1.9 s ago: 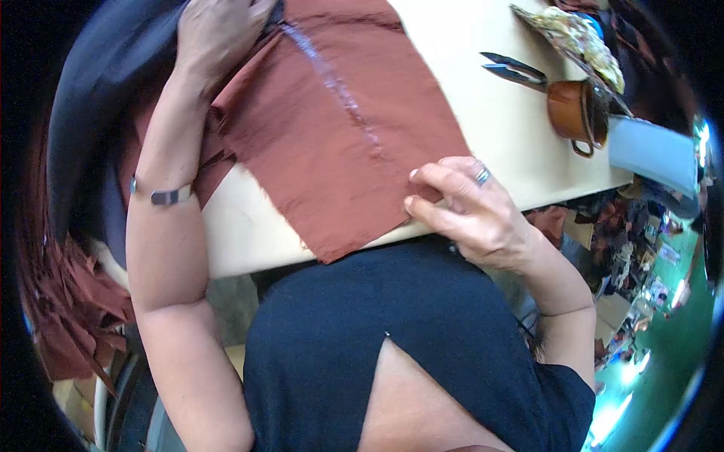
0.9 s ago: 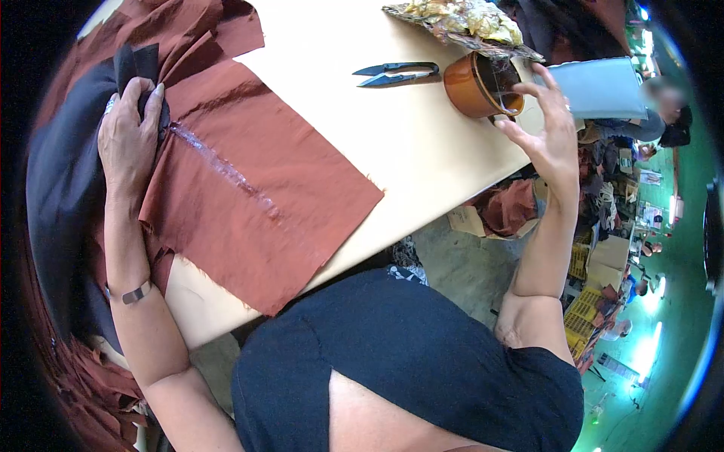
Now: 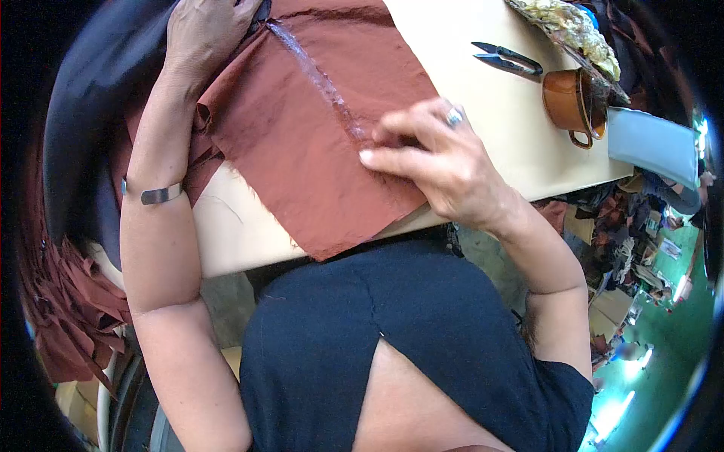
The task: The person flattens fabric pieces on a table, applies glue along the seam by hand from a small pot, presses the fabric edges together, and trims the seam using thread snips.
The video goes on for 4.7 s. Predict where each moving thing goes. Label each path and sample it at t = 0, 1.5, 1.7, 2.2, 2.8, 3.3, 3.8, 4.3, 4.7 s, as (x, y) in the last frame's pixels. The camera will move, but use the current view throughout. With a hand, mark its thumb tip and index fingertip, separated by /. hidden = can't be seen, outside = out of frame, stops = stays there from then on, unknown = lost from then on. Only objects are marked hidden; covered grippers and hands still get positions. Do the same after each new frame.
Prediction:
rust-brown garment with dark lining: (260, 79) (246, 90) (246, 90) (233, 83) (232, 67) (234, 70) (236, 71) (240, 75) (246, 79)
right hand: (401, 166)/(371, 155) (583, 138)/(599, 113) (593, 163)/(606, 138) (301, 23)/(270, 9) (289, 48)/(258, 32) (298, 38)/(255, 36) (349, 103)/(311, 99) (384, 176)/(354, 158) (390, 167)/(347, 155)

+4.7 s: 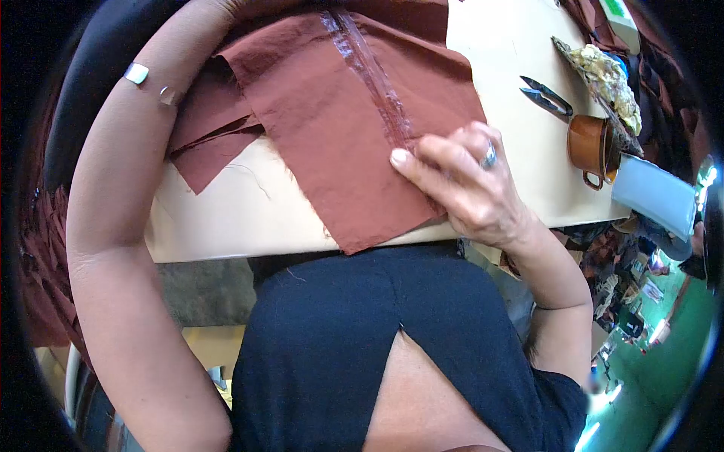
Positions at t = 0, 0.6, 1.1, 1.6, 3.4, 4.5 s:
rust-brown garment with dark lining: (300, 56) (322, 35) (311, 37) (297, 54) (296, 51) (310, 5)
right hand: (434, 178)/(400, 159) (615, 192)/(632, 177) (598, 186)/(618, 169) (451, 145)/(416, 110) (397, 175)/(389, 88) (609, 84)/(637, 53)

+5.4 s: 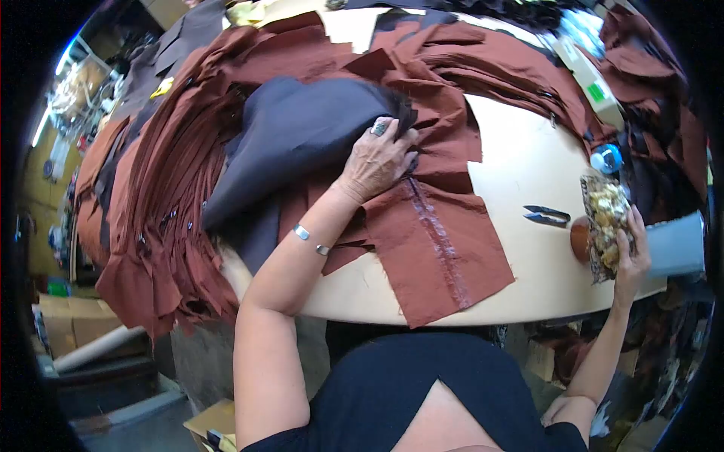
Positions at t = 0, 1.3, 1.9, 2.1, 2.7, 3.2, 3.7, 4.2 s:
rust-brown garment with dark lining: (368, 169) (376, 165) (460, 115) (510, 119) (318, 140) (312, 145) (380, 206) (378, 207)
left hand: (415, 155)/(414, 133) (419, 180)/(429, 165) (501, 128)/(507, 126) (482, 112)/(493, 112) (215, 104)/(216, 90) (378, 140)/(380, 131) (411, 284)/(414, 260) (349, 171)/(352, 165)
right hand: (624, 232)/(633, 210) (393, 94)/(387, 49) unknown

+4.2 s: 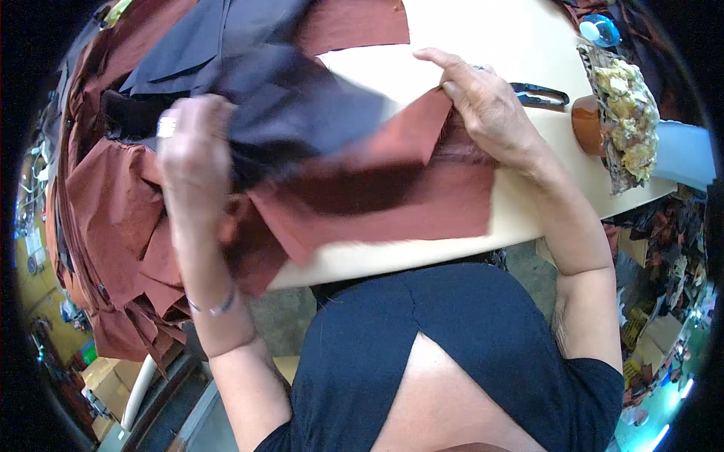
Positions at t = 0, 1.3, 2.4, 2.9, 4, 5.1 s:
rust-brown garment with dark lining: (271, 147) (258, 131) (271, 142) (265, 139) (278, 136) (285, 139)
left hand: (222, 118)/(221, 110) (222, 75)/(215, 73) (316, 92)/(319, 77) (267, 94)/(282, 81) (296, 118)/(302, 104) (293, 134)/(304, 117)
right hand: (447, 85)/(413, 52) (420, 92)/(379, 42) (429, 92)/(385, 53) (393, 92)/(326, 75) (356, 94)/(303, 70) (363, 98)/(303, 76)

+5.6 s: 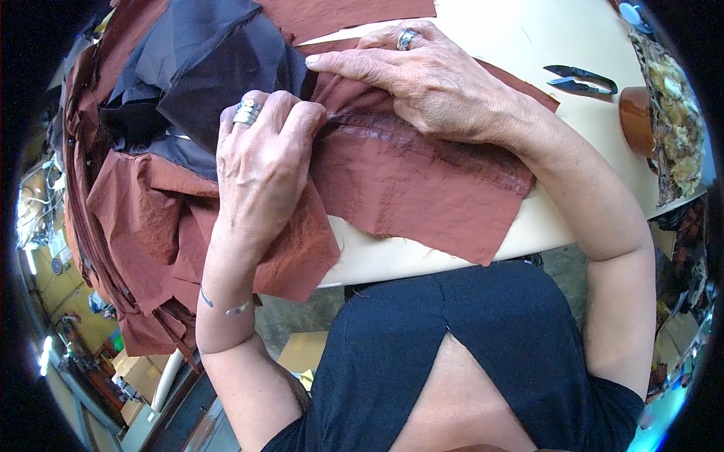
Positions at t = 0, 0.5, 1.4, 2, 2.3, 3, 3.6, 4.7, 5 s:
rust-brown garment with dark lining: (300, 136) (297, 136) (299, 135) (297, 135) (299, 134) (308, 128) (308, 122) (309, 122) (303, 120)
left hand: (304, 129)/(311, 113) (300, 137)/(316, 111) (299, 145)/(313, 128) (296, 139)/(314, 117) (319, 129)/(326, 109) (332, 116)/(324, 97) (328, 129)/(339, 107) (314, 135)/(327, 115) (309, 148)/(317, 129)

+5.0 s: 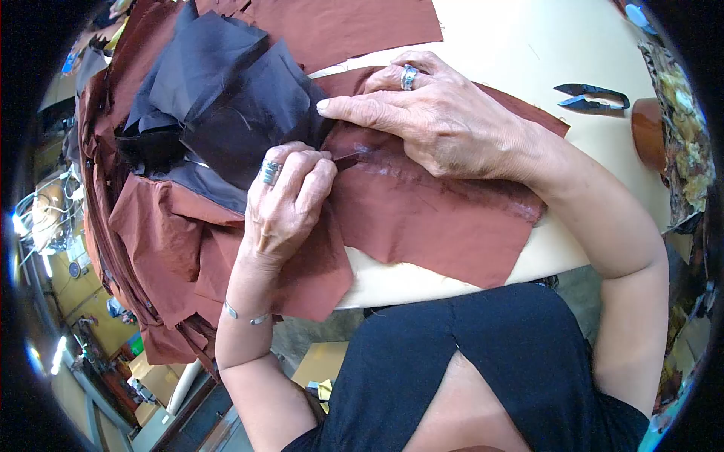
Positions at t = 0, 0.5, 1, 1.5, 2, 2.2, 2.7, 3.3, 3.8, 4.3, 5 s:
rust-brown garment with dark lining: (315, 156) (311, 149) (301, 155) (298, 154) (297, 155) (299, 153) (301, 157) (303, 156) (298, 156) (298, 158) (333, 173)
left hand: (323, 181)/(329, 164) (324, 164)/(315, 155) (320, 181)/(325, 164) (320, 175)/(312, 165) (314, 172)/(315, 158) (314, 171)/(315, 155) (319, 179)/(316, 172) (311, 169)/(317, 152) (317, 167)/(326, 152) (314, 165)/(324, 152) (337, 183)/(347, 161)
right hand: (399, 123)/(331, 109) (403, 125)/(332, 109) (408, 123)/(332, 106) (415, 126)/(332, 104) (413, 121)/(331, 103) (411, 121)/(333, 105) (408, 118)/(325, 100) (395, 125)/(330, 103) (401, 125)/(330, 105) (401, 118)/(329, 102) (493, 116)/(443, 74)

